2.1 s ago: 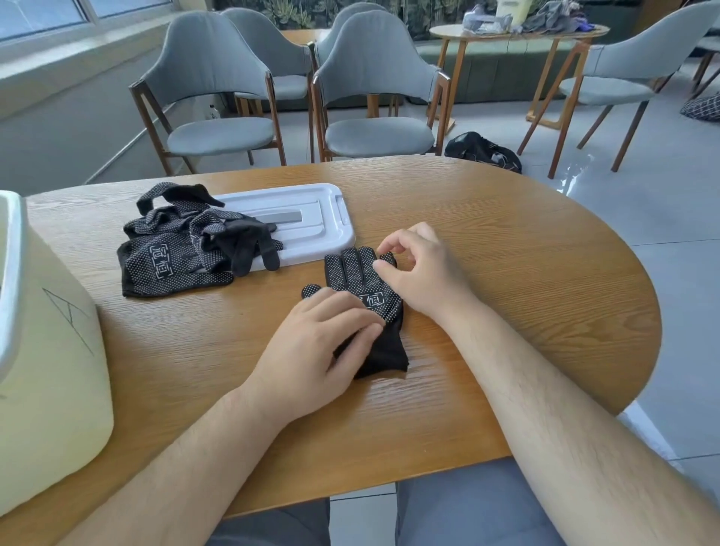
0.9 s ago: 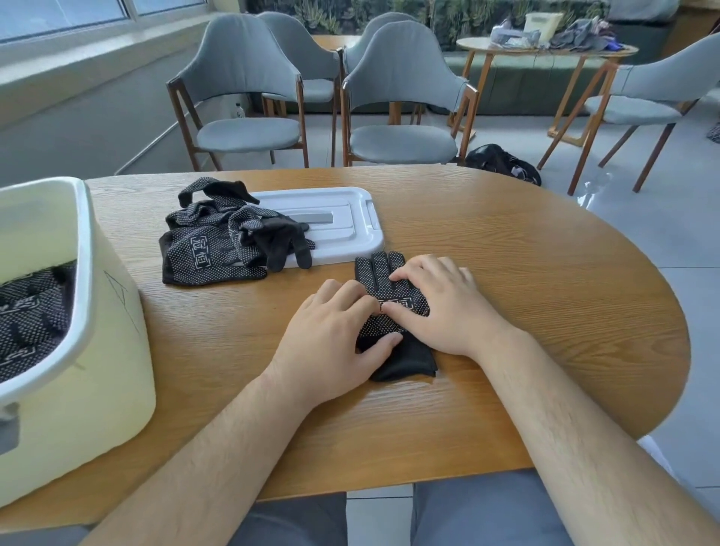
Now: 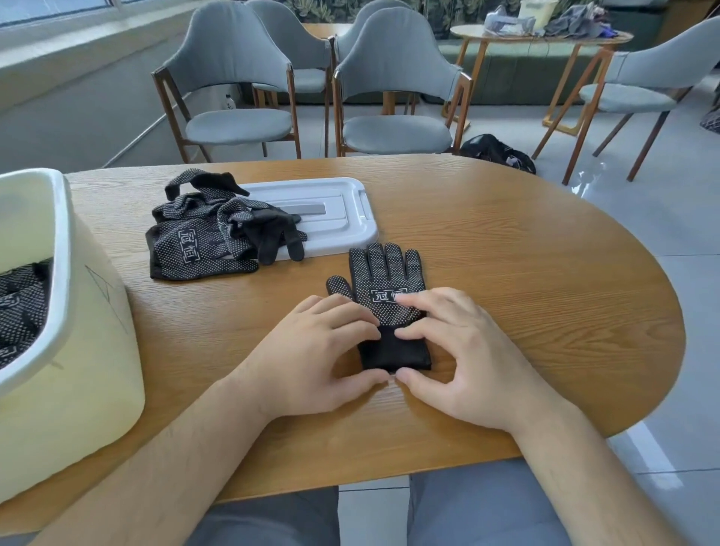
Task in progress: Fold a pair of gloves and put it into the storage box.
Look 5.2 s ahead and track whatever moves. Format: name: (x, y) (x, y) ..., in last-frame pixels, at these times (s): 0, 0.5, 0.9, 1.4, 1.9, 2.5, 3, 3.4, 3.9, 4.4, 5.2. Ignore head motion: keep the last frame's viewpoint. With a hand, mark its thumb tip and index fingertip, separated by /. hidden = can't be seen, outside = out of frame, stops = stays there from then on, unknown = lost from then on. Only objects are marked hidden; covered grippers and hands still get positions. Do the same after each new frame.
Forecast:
pair of black dotted gloves: (388, 306) (392, 307) (392, 308) (387, 312) (388, 316) (390, 320) (387, 332) (393, 316) (391, 312) (385, 299) (170, 200)
left hand: (388, 374)/(377, 342) (381, 357)/(377, 334) (379, 339)/(375, 326) (368, 333)/(377, 325) (374, 337)/(372, 321) (377, 335)/(372, 316) (378, 346)/(372, 327) (385, 332)/(380, 300) (372, 330)/(373, 299) (373, 274)/(371, 284) (136, 180)/(162, 183)
right hand: (401, 371)/(398, 338) (412, 345)/(399, 324) (407, 339)/(402, 322) (402, 323)/(403, 321) (415, 335)/(403, 318) (410, 333)/(406, 309) (411, 346)/(404, 313) (423, 288)/(426, 291) (411, 287)/(416, 287) (411, 286)/(414, 274) (230, 195)/(231, 175)

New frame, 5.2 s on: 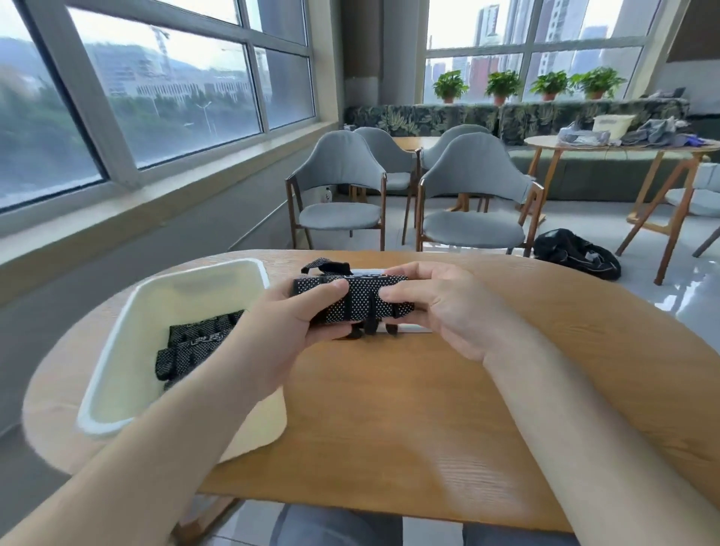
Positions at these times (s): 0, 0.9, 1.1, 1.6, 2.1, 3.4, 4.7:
pair of black dotted gloves: (357, 298) (199, 344) (200, 371) stops
black dotted glove: (371, 309) (371, 309) (371, 309) (371, 309) (371, 309) (378, 301) (430, 310)
left hand: (342, 286)/(344, 285) (188, 329)/(196, 324) (193, 357)/(194, 349) (189, 377)/(173, 376) (230, 270)/(233, 282) (368, 305)/(356, 285) (427, 311)/(432, 309)
right hand: (382, 296)/(380, 283) (218, 333)/(215, 328) (221, 364)/(209, 352) (212, 379)/(220, 360) (253, 280)/(259, 288) (392, 297)/(388, 293) (452, 339)/(450, 326)

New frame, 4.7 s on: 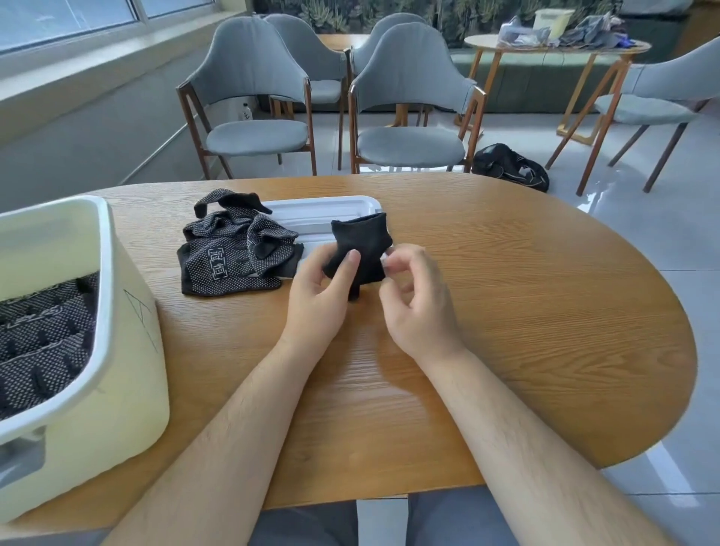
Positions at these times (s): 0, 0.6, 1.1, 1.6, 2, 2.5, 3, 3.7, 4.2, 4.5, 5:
black dotted glove: (360, 248) (367, 263) (379, 272) (397, 197) (394, 300) (390, 352) stops
black dotted glove: (268, 241) (268, 241) (268, 241) (268, 241) (268, 241) (268, 241) (267, 241) (315, 233) (366, 285) (396, 278) (440, 295)
left hand: (355, 250)/(361, 246) (354, 262)/(361, 247) (364, 245)/(350, 215) (380, 165)/(376, 165) (376, 340)/(379, 332) (359, 322)/(358, 335) (275, 257)/(263, 249) (307, 252)/(300, 233) (340, 234)/(352, 248) (376, 232)/(377, 226) (414, 215)/(415, 221)
right hand: (388, 281)/(385, 265) (381, 265)/(384, 256) (396, 256)/(381, 247) (425, 169)/(423, 169) (425, 345)/(415, 339) (408, 339)/(409, 355) (304, 263)/(294, 251) (335, 237)/(329, 203) (360, 251)/(358, 219) (392, 221)/(400, 186) (435, 227)/(430, 224)

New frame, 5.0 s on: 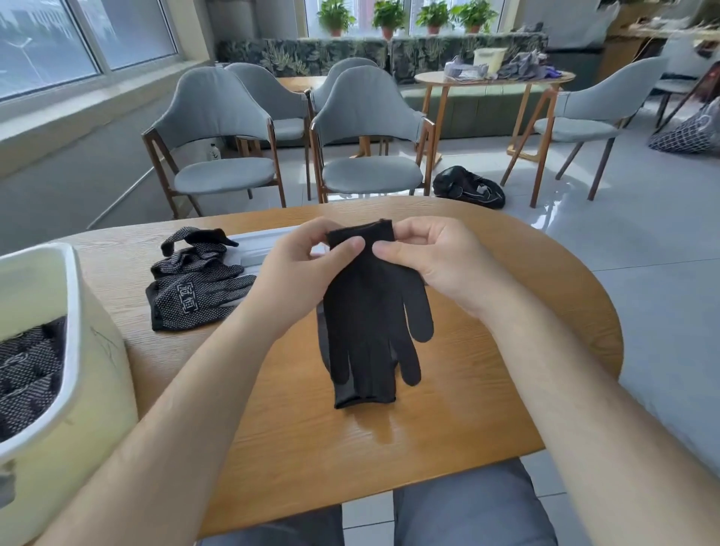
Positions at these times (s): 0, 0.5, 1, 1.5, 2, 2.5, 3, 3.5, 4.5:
black dotted glove: (364, 392) (364, 392) (364, 392) (362, 347) (358, 288) (355, 290) (355, 284) (348, 287) (361, 326)
black dotted glove: (374, 302) (352, 257) (349, 353) (355, 335) (355, 292) (350, 290) (350, 283) (342, 289) (356, 310)
left hand: (357, 237)/(359, 242) (344, 266)/(342, 261) (358, 397)/(350, 380) (357, 353)/(349, 343) (336, 243)/(338, 271) (337, 243)/(330, 266) (336, 248)/(340, 248) (330, 235)/(330, 247) (350, 350)/(347, 338)
right hand: (378, 246)/(374, 244) (375, 261)/(366, 251) (388, 387)/(381, 381) (377, 348)/(377, 345) (369, 235)/(363, 244) (367, 238)/(366, 242) (360, 237)/(362, 235) (365, 225)/(360, 239) (378, 352)/(372, 342)

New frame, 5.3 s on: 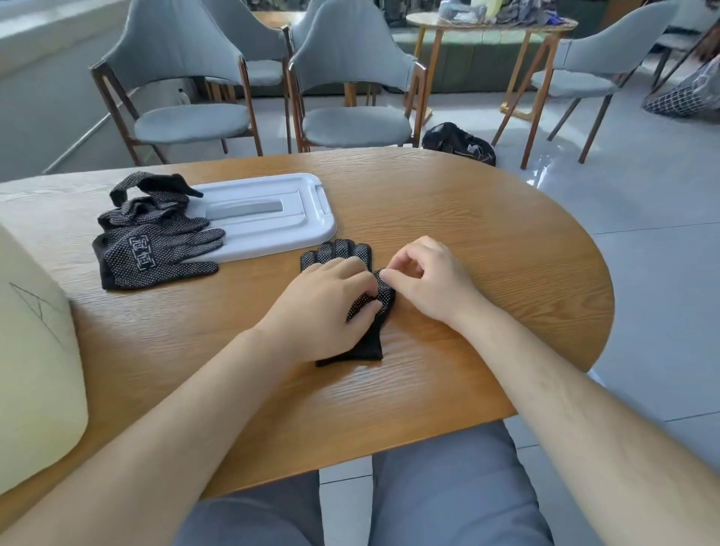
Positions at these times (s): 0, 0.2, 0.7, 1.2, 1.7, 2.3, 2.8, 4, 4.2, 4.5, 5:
left hand: (376, 304)/(369, 299) (375, 314)/(368, 304) (381, 315)/(380, 299) (385, 315)/(384, 298) (371, 310)/(372, 297) (366, 317)/(367, 297) (367, 320)/(373, 290) (341, 316)/(343, 288) (340, 328)/(343, 298) (341, 313)/(341, 291) (337, 296)/(334, 262)
right hand: (381, 272)/(390, 276) (378, 278)/(387, 281) (385, 262)/(389, 253) (360, 239)/(364, 243) (360, 231)/(360, 234) (336, 248)/(337, 247) (345, 243)/(342, 242) (305, 251)/(311, 251) (307, 249)/(312, 251) (323, 231)/(326, 226) (329, 235)/(341, 226)

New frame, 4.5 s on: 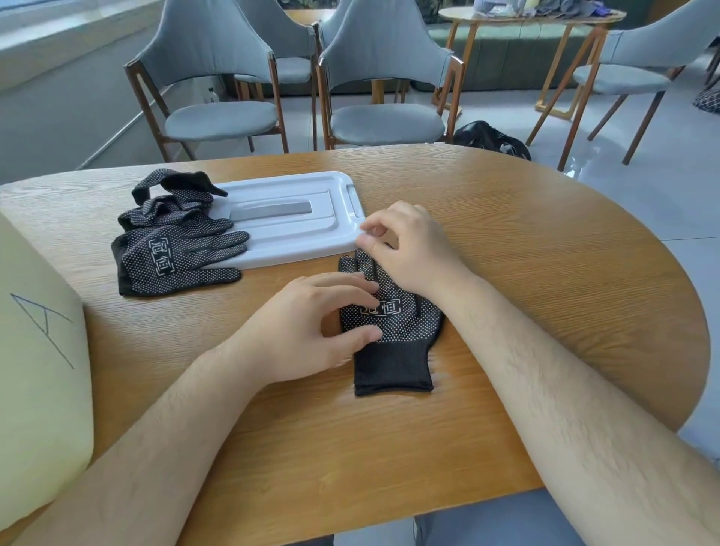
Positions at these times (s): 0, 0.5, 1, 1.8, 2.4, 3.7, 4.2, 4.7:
left hand: (380, 330)/(379, 304) (376, 311)/(371, 270) (364, 303)/(369, 259) (397, 335)/(395, 276) (393, 338)/(393, 275) (396, 337)/(404, 283) stops
right hand: (358, 234)/(361, 229) (365, 240)/(377, 230) (404, 258)/(407, 240) (392, 308)/(395, 284) (408, 342)/(394, 290) (408, 261)/(417, 248) (401, 249)/(399, 237) (382, 240)/(386, 236)

